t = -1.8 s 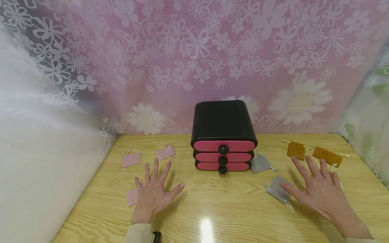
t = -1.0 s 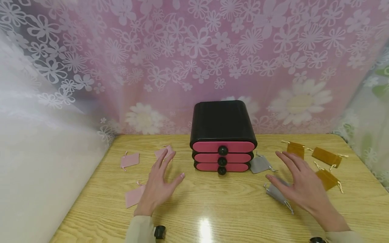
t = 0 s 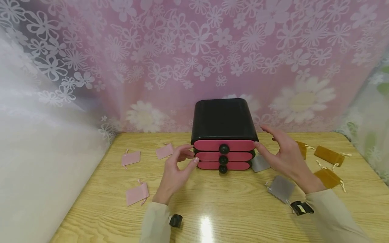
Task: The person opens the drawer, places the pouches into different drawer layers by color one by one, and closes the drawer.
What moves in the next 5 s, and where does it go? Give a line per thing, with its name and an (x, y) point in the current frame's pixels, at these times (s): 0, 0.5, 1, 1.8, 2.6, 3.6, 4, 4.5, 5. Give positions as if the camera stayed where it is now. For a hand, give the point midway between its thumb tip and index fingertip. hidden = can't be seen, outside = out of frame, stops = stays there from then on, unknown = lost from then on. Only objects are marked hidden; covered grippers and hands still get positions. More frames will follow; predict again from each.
pink drawer with black knob: (224, 145) (224, 145) (224, 145) (224, 145) (224, 145) (224, 148) (225, 150) (225, 152) (226, 154)
left hand: (200, 153) (212, 152) (220, 151) (229, 149) (229, 149) (229, 153) (229, 155) (229, 157) (230, 161)
right hand: (262, 137) (256, 123) (251, 120) (248, 119) stops

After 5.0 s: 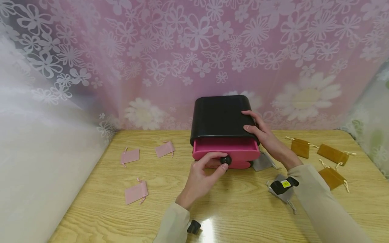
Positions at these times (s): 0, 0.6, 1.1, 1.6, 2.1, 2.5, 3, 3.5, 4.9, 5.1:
pink drawer with black knob: (226, 154) (226, 159) (227, 163) (227, 165) stops
left hand: (230, 161) (231, 168) (230, 173) (230, 176) (230, 179) (226, 181) (210, 176) (194, 173) (156, 177) (151, 182)

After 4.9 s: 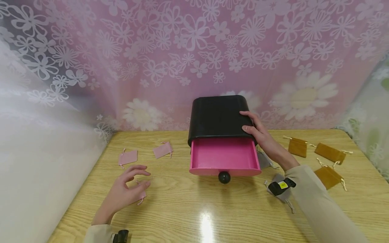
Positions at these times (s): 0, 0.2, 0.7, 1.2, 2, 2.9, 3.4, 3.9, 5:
pink drawstring pouch: (140, 195) (140, 195) (140, 195) (139, 192) (140, 190) (147, 172) (155, 163) (163, 156) (201, 148)
left hand: (154, 178) (149, 183) (147, 193) (147, 193) (147, 189) (153, 172) (163, 164) (171, 159) (207, 152)

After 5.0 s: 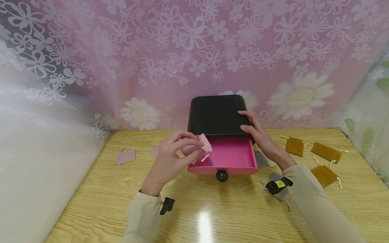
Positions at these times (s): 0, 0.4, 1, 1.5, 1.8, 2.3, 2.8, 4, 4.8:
pink drawstring pouch: (199, 146) (211, 146) (220, 149) (220, 150) (219, 156) stops
left hand: (206, 150) (218, 151) (225, 154) (226, 154) (226, 154) (225, 153) (221, 152) (199, 147) (191, 144)

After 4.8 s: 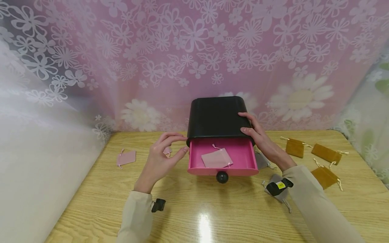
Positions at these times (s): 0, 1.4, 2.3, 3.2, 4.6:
left hand: (191, 145) (170, 143) (166, 150) stops

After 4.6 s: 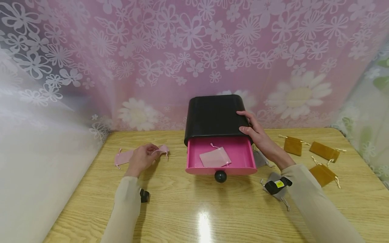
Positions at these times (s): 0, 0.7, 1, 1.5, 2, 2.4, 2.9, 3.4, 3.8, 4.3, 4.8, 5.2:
pink drawstring pouch: (160, 151) (161, 139) (160, 137) (161, 133) (165, 131) (172, 133) (190, 140) (200, 142) (206, 146) (209, 150) (210, 151) (208, 154)
left hand: (164, 151) (164, 140) (164, 139) (164, 136) (168, 135) (175, 136) (190, 142) (199, 146) (206, 148) (209, 150) stops

